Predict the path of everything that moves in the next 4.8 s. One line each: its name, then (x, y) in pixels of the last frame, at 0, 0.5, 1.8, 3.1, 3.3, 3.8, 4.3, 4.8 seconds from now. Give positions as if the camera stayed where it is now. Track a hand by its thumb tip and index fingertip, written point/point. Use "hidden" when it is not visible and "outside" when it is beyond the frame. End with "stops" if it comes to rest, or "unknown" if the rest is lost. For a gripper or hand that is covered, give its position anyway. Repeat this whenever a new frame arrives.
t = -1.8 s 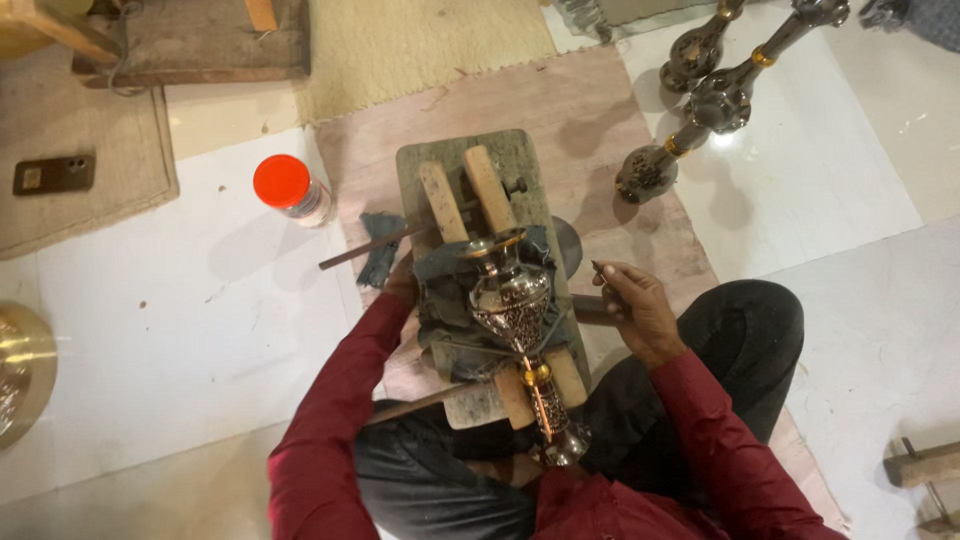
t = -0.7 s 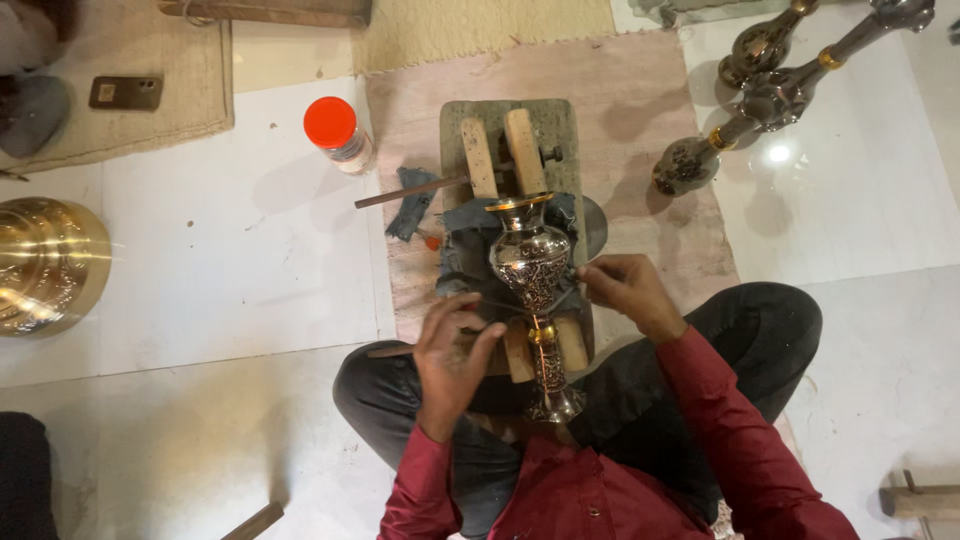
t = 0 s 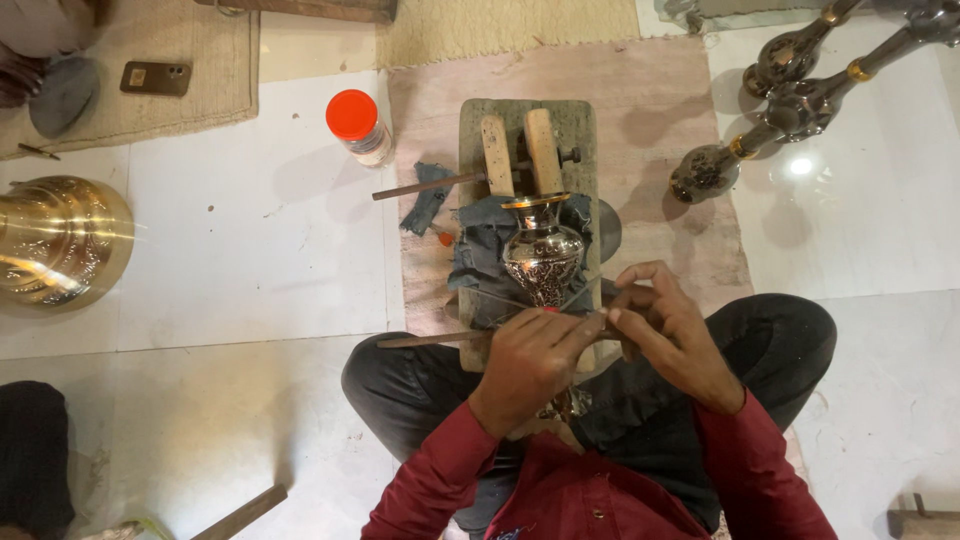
thin metal engraving chisel: (600, 318) hidden (478, 353) (554, 195) (548, 190) (576, 200) (594, 206) (596, 208)
flat wooden striking stick: (612, 294) (612, 294) (612, 294) (679, 268) (655, 274) (633, 281) (646, 276) (728, 247)
left hand: (579, 338)/(598, 311) (500, 372)/(494, 379) (490, 365)/(485, 354) (561, 217)/(565, 189) (561, 216)/(559, 192) (570, 230)/(582, 203) (576, 237)/(600, 202) (577, 236)/(601, 207)
right hand: (621, 314)/(623, 291) (565, 432)/(576, 395) (618, 375)/(625, 349) (663, 309)/(663, 297) (652, 322)/(662, 285) (651, 331)/(661, 277) (668, 319)/(671, 264) (711, 280)/(729, 222)

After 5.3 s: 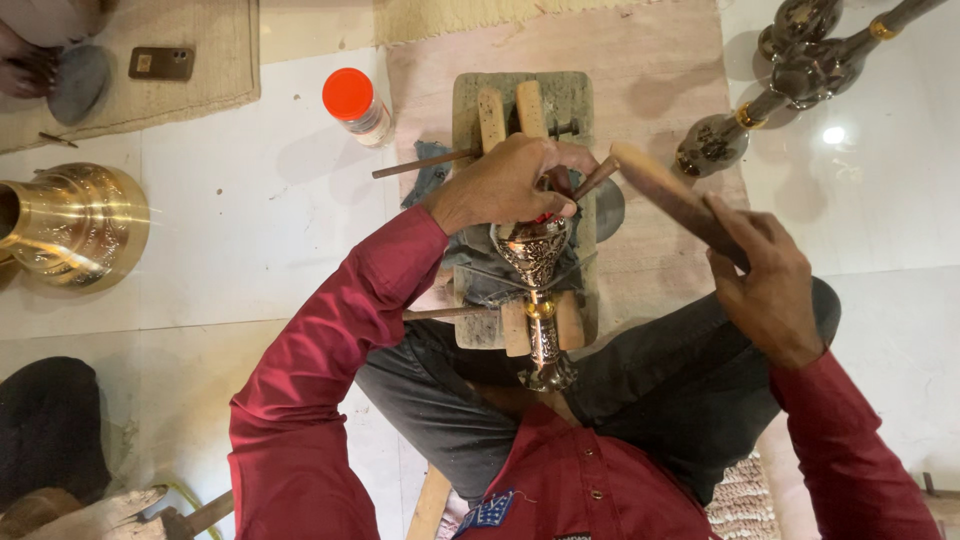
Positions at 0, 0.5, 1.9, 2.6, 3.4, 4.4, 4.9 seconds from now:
thin metal engraving chisel: (588, 183) (583, 185) (574, 188) (570, 191) (551, 181) (556, 179) (561, 177)
flat wooden striking stick: (684, 207) (717, 198) (734, 172) (688, 184) (649, 227) (715, 121) (711, 131)
left hand: (571, 214)/(593, 179) (566, 216)/(591, 177) (558, 218)/(588, 176) (550, 221)/(577, 175) (556, 204)/(560, 169) (561, 206)/(561, 159) (562, 208)/(568, 162)
right hand: (709, 255)/(716, 194) (710, 237)/(725, 173) (721, 227)/(733, 168) (719, 219)/(724, 165) (691, 267)/(673, 209) (734, 176)/(726, 107) (735, 181)/(727, 113)

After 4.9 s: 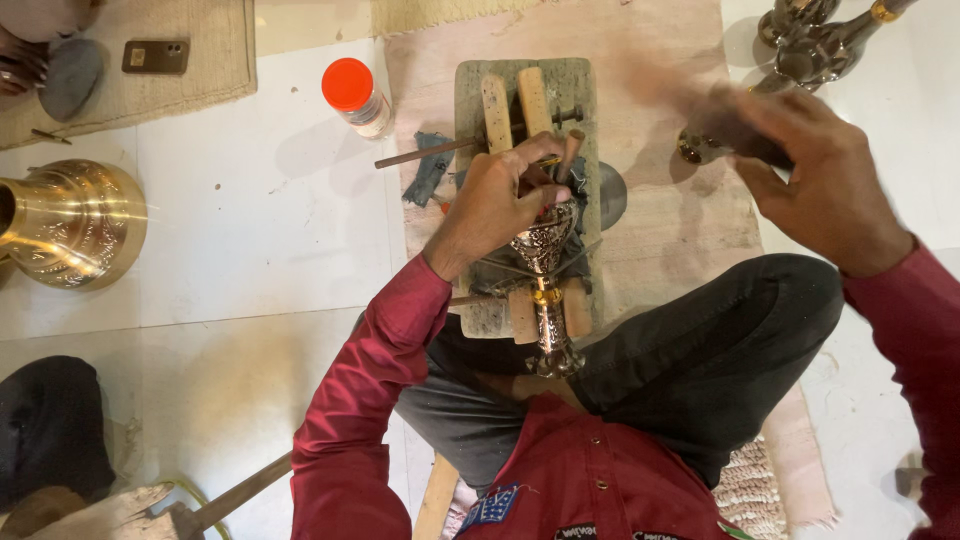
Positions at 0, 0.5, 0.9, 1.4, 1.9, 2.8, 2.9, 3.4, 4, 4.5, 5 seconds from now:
flat wooden striking stick: (717, 114) (690, 136) (701, 140) (713, 133) (758, 108) (696, 105) (716, 104) (695, 128) (727, 120) (697, 141) (702, 137)
right hand: (741, 164)/(732, 96) (726, 171)/(723, 105) (731, 173)/(728, 107) (728, 180)/(729, 111) (734, 177)/(742, 111) (737, 153)/(723, 86) (731, 151)/(721, 85) (725, 156)/(725, 90) (729, 163)/(727, 90) (725, 166)/(724, 98) (724, 171)/(727, 98)

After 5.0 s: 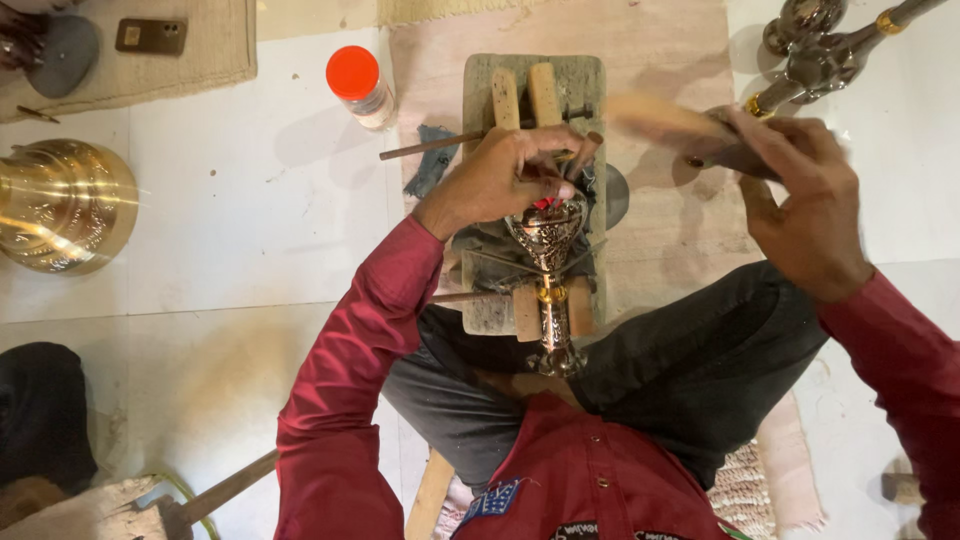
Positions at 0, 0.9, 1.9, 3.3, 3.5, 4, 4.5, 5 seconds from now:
thin metal engraving chisel: (579, 162) (551, 162) (559, 164) (563, 164) (563, 165) (559, 162) (541, 166) (546, 166)
flat wooden striking stick: (713, 139) (690, 180) (680, 117) (719, 100) (704, 117) (687, 149) (698, 114) (665, 104)
left hand: (569, 196)/(593, 147) (554, 190)/(555, 142) (556, 190)/(561, 147) (559, 194)/(573, 148) (557, 195)/(576, 151) (550, 188)/(565, 152) (543, 193)/(542, 150) (545, 194)/(548, 147)
right hand: (733, 175)/(740, 102) (726, 207)/(698, 160) (721, 147)/(711, 76) (726, 154)/(720, 85) (724, 161)/(716, 98) (722, 187)/(703, 134) (737, 161)/(719, 98) (715, 144)/(682, 79)

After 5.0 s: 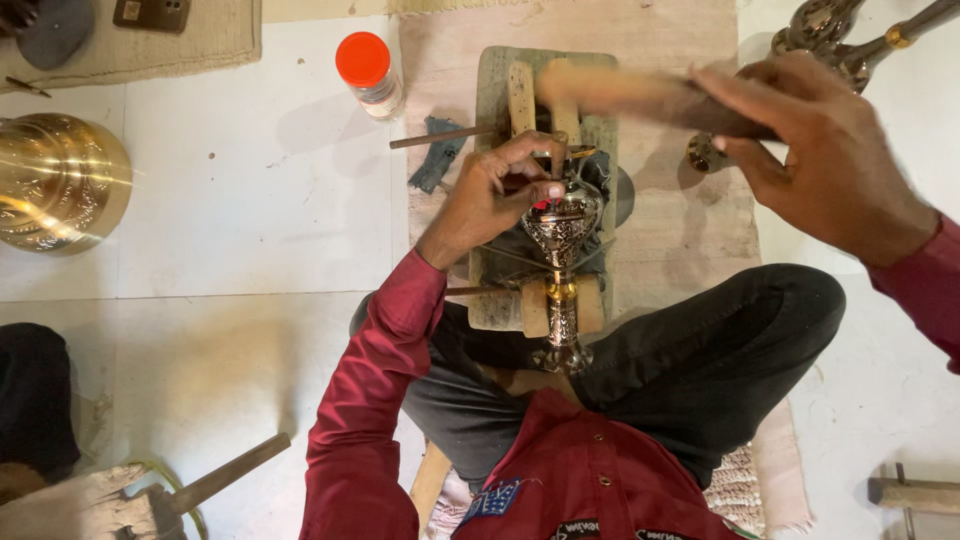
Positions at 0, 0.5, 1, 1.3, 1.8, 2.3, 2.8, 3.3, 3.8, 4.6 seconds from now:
thin metal engraving chisel: (558, 162) (561, 162) (562, 166) (562, 164) (566, 164) (566, 165) (566, 162) (534, 131) (546, 147) (472, 141)
flat wooden striking stick: (684, 104) (728, 81) (698, 120) (703, 107) (734, 80) (697, 131) (700, 140) (670, 230) (663, 234) (619, 174)
left hand: (556, 190)/(561, 143) (559, 189)/(570, 151) (556, 191)/(569, 146) (555, 193)/(575, 154) (557, 193)/(576, 151) (556, 189)/(577, 148) (560, 189)/(577, 152) (542, 158)/(536, 133) (548, 174)/(545, 144) (485, 146)/(473, 134)
right hand: (732, 146)/(704, 78) (737, 143)/(735, 61) (741, 142)/(726, 84) (741, 150)/(732, 86) (736, 146)/(738, 76) (741, 156)/(722, 96) (738, 165)/(727, 111) (693, 269)/(691, 211) (689, 277)/(687, 219) (572, 236)/(606, 185)

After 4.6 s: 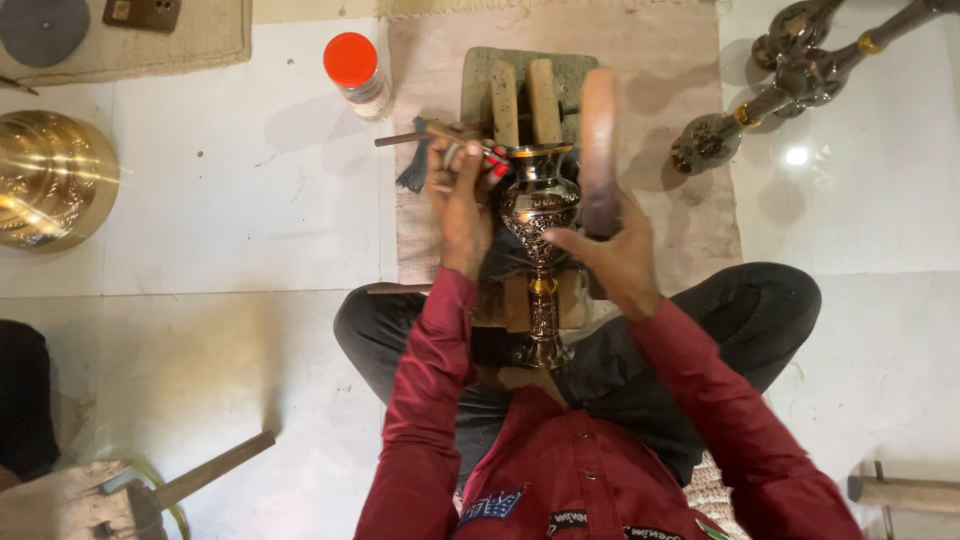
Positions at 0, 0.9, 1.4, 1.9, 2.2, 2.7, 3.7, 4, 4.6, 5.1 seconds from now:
thin metal engraving chisel: (458, 139) (527, 148) (587, 172) (590, 168) (592, 171) (590, 171) (584, 181) (588, 175) (587, 174) (579, 181)
flat wooden striking stick: (600, 172) (606, 186) (654, 233) (739, 159) (741, 146) (740, 171) (701, 183) (716, 182) (733, 176) (709, 186)
left hand: (470, 145)/(459, 133) (546, 167)/(532, 140) (584, 197)/(603, 138) (580, 195)/(600, 143) (577, 198)/(601, 149) (577, 198)/(602, 146) (576, 202)/(599, 157) (580, 203)/(603, 153) (577, 203)/(598, 152) (573, 204)/(593, 153)
right hand: (554, 233)/(588, 184) (587, 219)/(589, 207) (678, 274)/(676, 215) (737, 226)/(758, 156) (736, 213)/(744, 146) (744, 217)/(742, 156) (744, 220)/(745, 164) (749, 223)/(755, 161) (749, 215)/(746, 162) (739, 219)/(747, 157)

